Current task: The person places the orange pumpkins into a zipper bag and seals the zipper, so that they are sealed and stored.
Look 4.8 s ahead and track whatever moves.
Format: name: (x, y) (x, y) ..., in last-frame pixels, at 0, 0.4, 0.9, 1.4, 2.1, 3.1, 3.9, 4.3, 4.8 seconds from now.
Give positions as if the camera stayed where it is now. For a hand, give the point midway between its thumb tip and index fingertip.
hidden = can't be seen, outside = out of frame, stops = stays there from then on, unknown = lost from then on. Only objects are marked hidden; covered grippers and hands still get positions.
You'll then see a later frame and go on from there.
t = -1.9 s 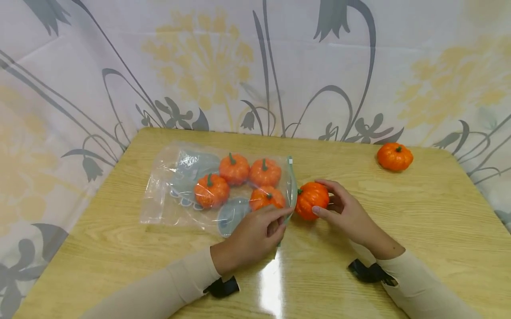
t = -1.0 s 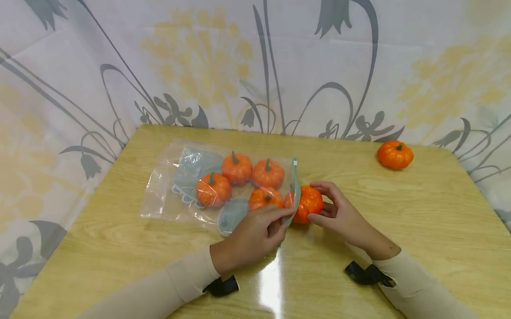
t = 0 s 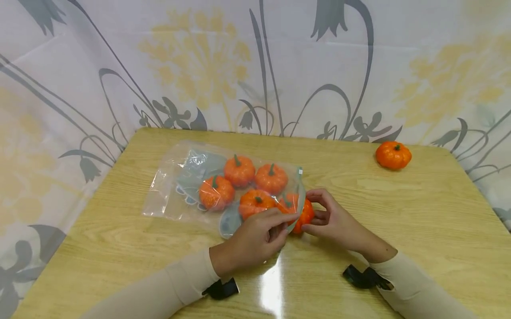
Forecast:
clear plastic zipper bag: (225, 191) (226, 191) (225, 191) (225, 190) (218, 188) stops
small orange pumpkin: (296, 214) (294, 211) (291, 209) (290, 206) (279, 195) (275, 195) (267, 199) stops
small orange pumpkin: (257, 206) (255, 205) (252, 205) (251, 203) (244, 199) (241, 197) (230, 202) stops
small orange pumpkin: (216, 193) (216, 193) (216, 193) (216, 193) (216, 193) (208, 187) (200, 187) stops
left hand: (296, 223) (297, 223) (296, 223) (295, 221) (289, 211) (280, 218) stops
right hand: (304, 209) (305, 210) (303, 207) (303, 206) (294, 196) (294, 196) (289, 199) stops

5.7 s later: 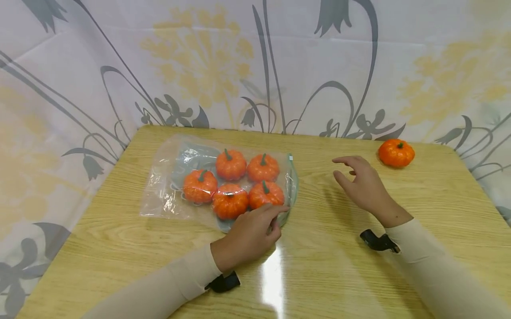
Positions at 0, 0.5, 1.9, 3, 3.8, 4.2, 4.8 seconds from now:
small orange pumpkin: (396, 153) (396, 153) (393, 152) (381, 160) (353, 170) (334, 179) (313, 180)
right hand: (334, 167) (362, 156) (385, 147) (373, 158) (345, 164) (333, 171) (314, 176)

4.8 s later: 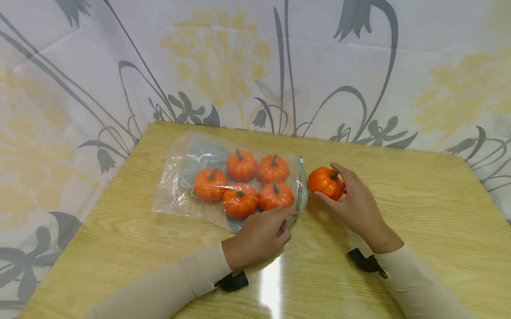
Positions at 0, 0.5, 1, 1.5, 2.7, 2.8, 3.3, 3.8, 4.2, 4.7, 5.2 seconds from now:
small orange pumpkin: (276, 197) (276, 197) (276, 197) (276, 197) (273, 199) (271, 199) (267, 200) stops
small orange pumpkin: (326, 183) (328, 184) (324, 190) (320, 193) (309, 201) (308, 201) (304, 201) stops
small orange pumpkin: (240, 201) (240, 201) (240, 201) (240, 201) (236, 203) (235, 203) (231, 204) (230, 205) stops
left hand: (295, 220) (295, 220) (295, 218) (298, 216) (300, 213) (300, 213) (299, 213) (300, 213) (303, 215) (304, 217) (307, 222)
right hand: (325, 179) (326, 181) (321, 187) (316, 191) (307, 199) (307, 199) (306, 202) stops

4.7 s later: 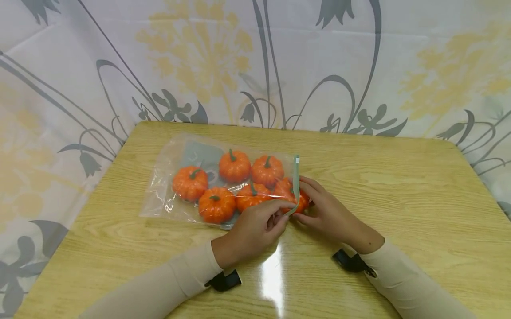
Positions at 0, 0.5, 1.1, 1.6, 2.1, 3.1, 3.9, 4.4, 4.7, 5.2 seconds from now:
small orange pumpkin: (254, 198) (255, 199) (254, 200) (252, 199) (250, 199) (238, 202) (230, 201) (227, 200) stops
small orange pumpkin: (291, 196) (291, 196) (289, 195) (287, 193) (285, 192) (274, 195) (267, 198) stops
small orange pumpkin: (216, 205) (218, 207) (217, 207) (214, 207) (213, 208) (200, 207) (192, 206) stops
small orange pumpkin: (190, 183) (190, 183) (190, 183) (190, 183) (190, 183) (184, 180) (187, 175) stops
small orange pumpkin: (235, 167) (235, 167) (235, 167) (232, 167) (230, 167) (223, 167) stops
small orange pumpkin: (267, 171) (267, 171) (267, 171) (265, 171) (263, 170) (255, 170) stops
left hand: (294, 212) (297, 217) (298, 220) (298, 220) (299, 220) (299, 221) stops

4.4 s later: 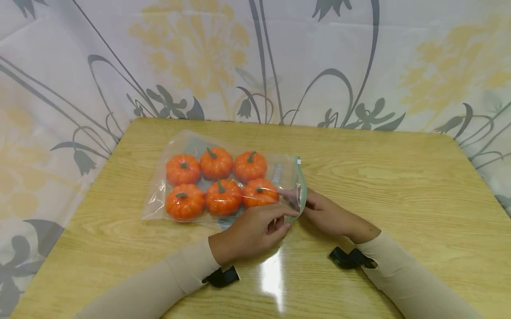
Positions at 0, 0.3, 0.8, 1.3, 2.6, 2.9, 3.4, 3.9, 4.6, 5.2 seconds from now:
left hand: (297, 220) (297, 221) (297, 221) (297, 220) (303, 216) (306, 183) (292, 155) (291, 154) (288, 162) (290, 164)
right hand: (288, 197) (288, 198) (289, 198) (291, 197) (301, 167) (300, 168) (297, 172) (294, 173) (290, 172) (290, 170)

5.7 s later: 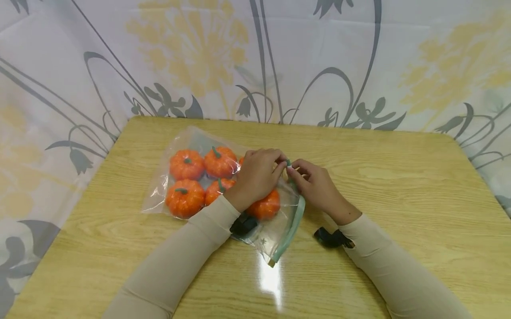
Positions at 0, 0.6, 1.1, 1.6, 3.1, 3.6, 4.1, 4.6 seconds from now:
clear plastic zipper bag: (225, 188) (225, 188) (224, 188) (221, 188) (213, 187) stops
small orange pumpkin: (221, 196) (221, 196) (221, 195) (219, 194) (213, 190) stops
small orange pumpkin: (263, 203) (264, 203) (264, 202) (263, 199) (255, 194) stops
small orange pumpkin: (187, 166) (186, 166) (185, 165) (183, 166) (174, 167) stops
small orange pumpkin: (220, 162) (220, 162) (219, 163) (217, 162) (208, 162) stops
left hand: (289, 164) (288, 162) (284, 158) (279, 152) (267, 139) (267, 139) (263, 136) (263, 135)
right hand: (289, 172) (289, 174) (287, 177) (286, 180) (287, 197) (289, 209) (285, 220) (283, 232)

